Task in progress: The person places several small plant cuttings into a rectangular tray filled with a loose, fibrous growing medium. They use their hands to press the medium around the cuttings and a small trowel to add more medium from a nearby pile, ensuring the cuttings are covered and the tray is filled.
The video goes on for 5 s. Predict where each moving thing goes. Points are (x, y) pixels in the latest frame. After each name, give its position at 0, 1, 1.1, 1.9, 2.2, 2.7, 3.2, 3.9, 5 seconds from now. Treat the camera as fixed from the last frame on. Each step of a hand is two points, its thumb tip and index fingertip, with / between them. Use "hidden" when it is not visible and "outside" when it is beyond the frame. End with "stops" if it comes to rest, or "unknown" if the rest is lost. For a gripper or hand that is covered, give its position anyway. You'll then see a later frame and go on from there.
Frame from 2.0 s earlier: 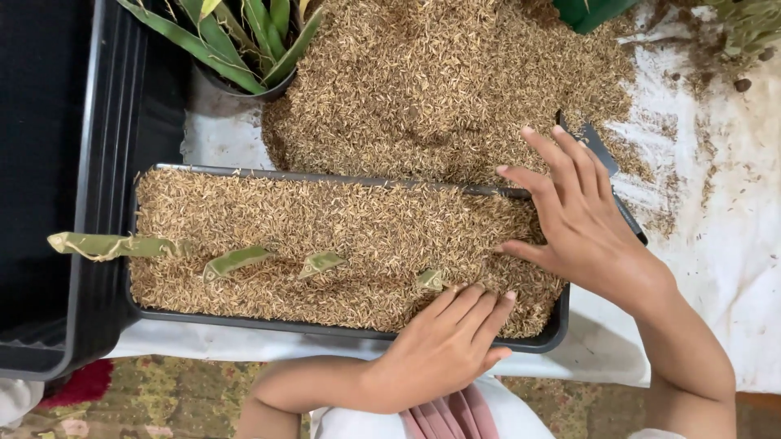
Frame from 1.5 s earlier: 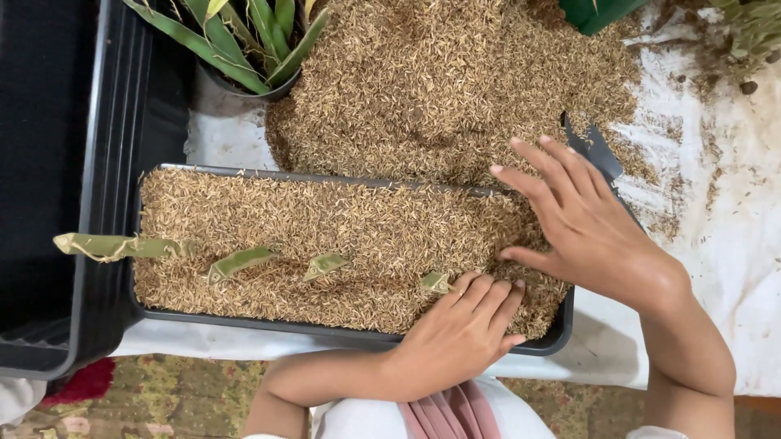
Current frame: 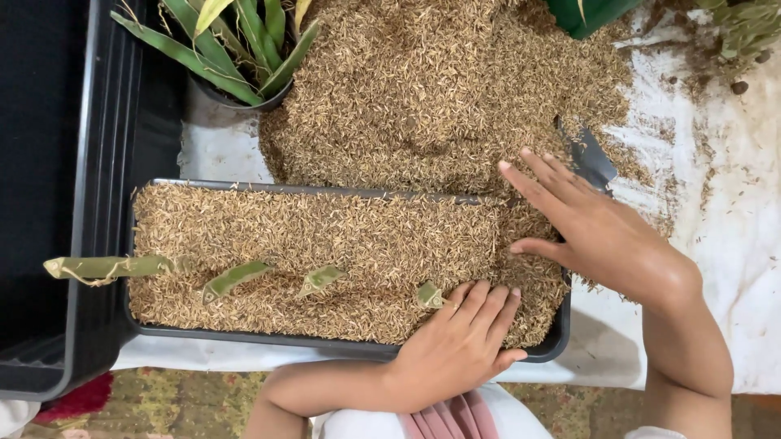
long green cactus cutting: (292, 61) (292, 61) (292, 61) (280, 67) (272, 66) (384, 36) (621, 281) (582, 276) (591, 281)
left hand: (527, 354)/(515, 291) (527, 354)/(513, 302) (526, 354)/(513, 305) (527, 359)/(509, 312) (525, 359)/(507, 316) (525, 364)/(515, 304) (533, 370)/(510, 312) stops
right hand: (517, 249)/(506, 162) (501, 268)/(472, 185) (507, 264)/(469, 183) (297, 63)/(291, 51) (283, 49)/(282, 51) outside (720, 286)/(679, 274) (550, 296)/(532, 272) (550, 291)/(542, 274)

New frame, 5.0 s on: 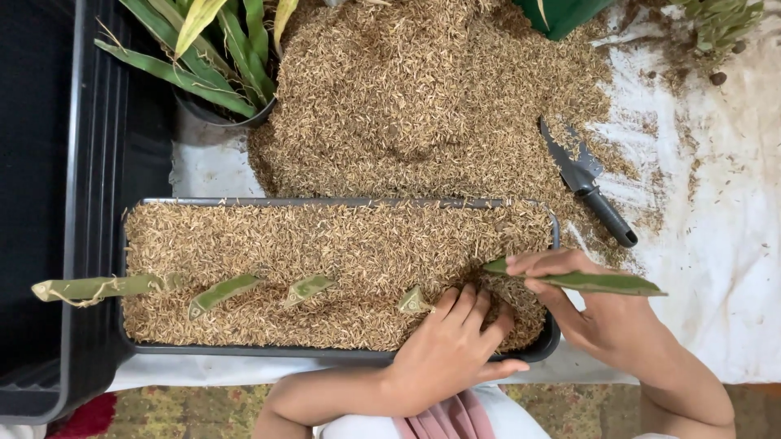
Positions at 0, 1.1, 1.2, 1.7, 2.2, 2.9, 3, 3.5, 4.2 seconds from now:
long green cactus cutting: (574, 279) (545, 290) (537, 289) (538, 317) stops
small black hand trowel: (582, 183) (582, 183) (582, 183) (582, 183) (582, 183) (582, 183) (582, 183) (591, 185) (619, 97)
left hand: (525, 372)/(500, 311) (516, 348)/(497, 311) (514, 337)/(496, 313) (541, 333)/(551, 301) (535, 320)/(554, 301) (543, 325)/(560, 304) (543, 326)/(560, 304) (539, 331)/(557, 313) (542, 332)/(556, 313)
right hand: (535, 291)/(526, 275) (515, 302)/(511, 282) (511, 300)/(505, 280) (530, 319)/(528, 308) (507, 374)/(510, 362) (528, 315)/(518, 245) (514, 316)/(501, 253) (597, 202)/(617, 193) (626, 120)/(644, 112)

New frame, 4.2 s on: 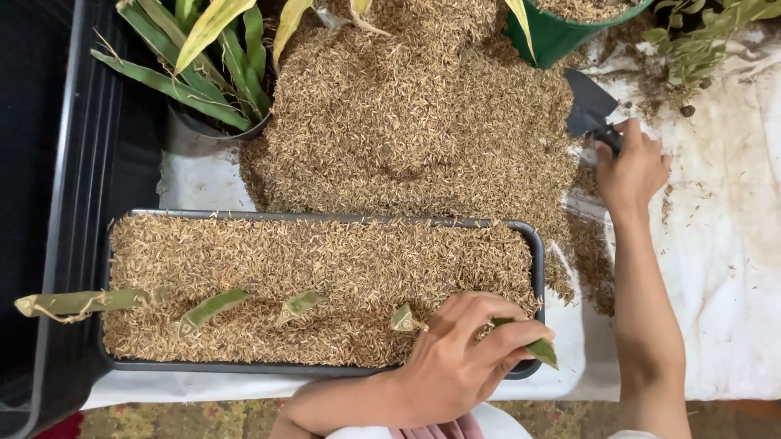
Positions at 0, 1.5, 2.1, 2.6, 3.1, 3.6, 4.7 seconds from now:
small black hand trowel: (598, 122) (555, 248) (544, 244) (563, 219) (688, 248) (581, 296) (597, 207)
right hand: (604, 144)/(620, 138) (580, 263)/(594, 242) (569, 265)/(581, 242) (583, 247)/(601, 225) (700, 277)/(722, 266) (605, 327)/(609, 311) (607, 229)/(629, 219)

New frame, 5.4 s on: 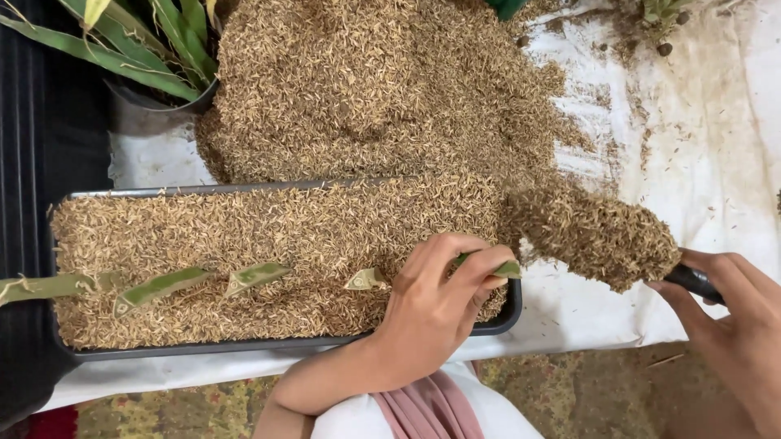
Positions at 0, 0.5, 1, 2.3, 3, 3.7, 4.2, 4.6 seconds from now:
small black hand trowel: (644, 259) (596, 292) (551, 316) (529, 187) stops
left hand: (478, 279)/(503, 257) (492, 268)/(504, 246) (475, 277)/(487, 229) (453, 334)/(464, 291) (487, 356)/(495, 293) (499, 358)/(509, 304) (498, 350)/(510, 299) (501, 350)/(516, 299)
right hand: (655, 287)/(679, 261) (623, 311)/(620, 287) (598, 327)/(572, 308) (475, 340)/(496, 266) (491, 299)/(493, 214) (485, 255)/(444, 191) (495, 242)/(453, 174) (516, 241)/(489, 177)

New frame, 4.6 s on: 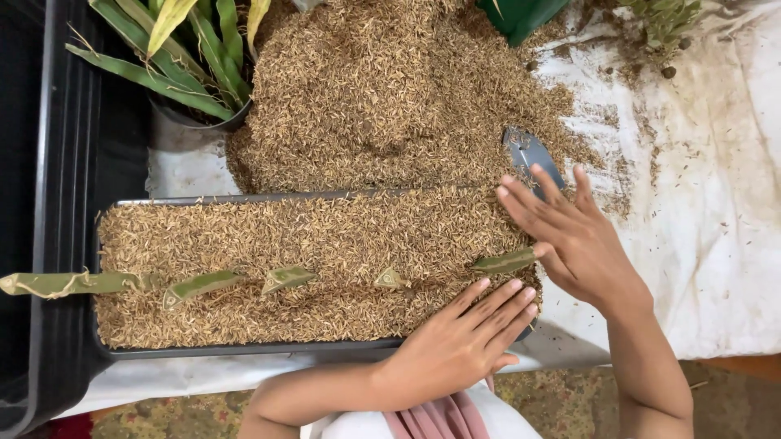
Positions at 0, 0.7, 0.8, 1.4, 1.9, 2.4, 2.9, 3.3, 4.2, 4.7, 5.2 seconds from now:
left hand: (519, 358)/(533, 306) (517, 354)/(543, 307) (516, 354)/(542, 308) (516, 353)/(540, 310) (513, 357)/(530, 306) (484, 354)/(496, 303) (479, 355)/(481, 295) (503, 352)/(471, 270) (518, 349)/(469, 249) (518, 344)/(464, 246) (508, 329)/(469, 248)
right hand: (533, 249)/(505, 189) (503, 225)/(444, 189) (486, 214)/(431, 192) (495, 204)/(446, 166) (541, 289)/(507, 226) (519, 329)/(520, 259) (505, 297)/(494, 224) (512, 303)/(465, 234) (500, 291)/(454, 226) (490, 281)/(467, 201) (493, 322)/(487, 223)

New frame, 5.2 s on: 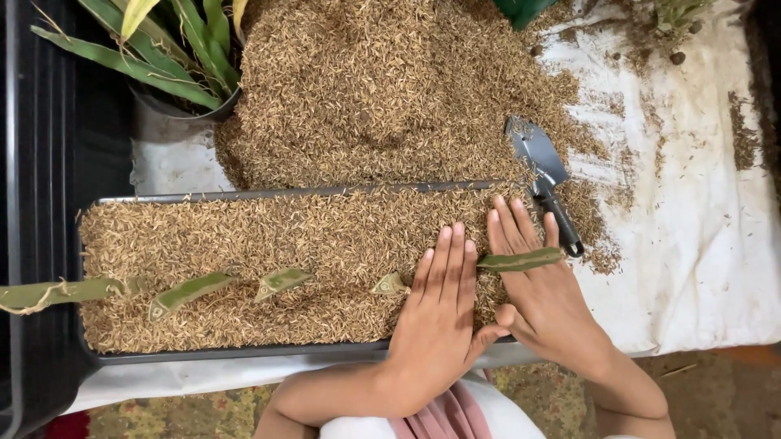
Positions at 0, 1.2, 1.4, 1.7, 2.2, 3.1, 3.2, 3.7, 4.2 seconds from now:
rectangular black tray filled with husks: (309, 271) (309, 271) (309, 271) (309, 271) (309, 271) (309, 271) (317, 275) (353, 264) (412, 265)
left hand: (511, 328)/(471, 245) (490, 310)/(471, 244) (490, 309)/(469, 244) (485, 309)/(472, 245) (489, 309)/(471, 245) (247, 435)/(279, 383) (155, 415)/(175, 389) (106, 368)/(128, 332) (104, 262)/(126, 226)
right hand: (497, 324)/(490, 219) (503, 279)/(498, 195) (567, 295)/(526, 198) (472, 285)/(494, 211) (558, 232)/(541, 182) (538, 213)/(540, 222) (536, 223)/(546, 249) (590, 198)/(584, 224) (623, 188)/(612, 178)

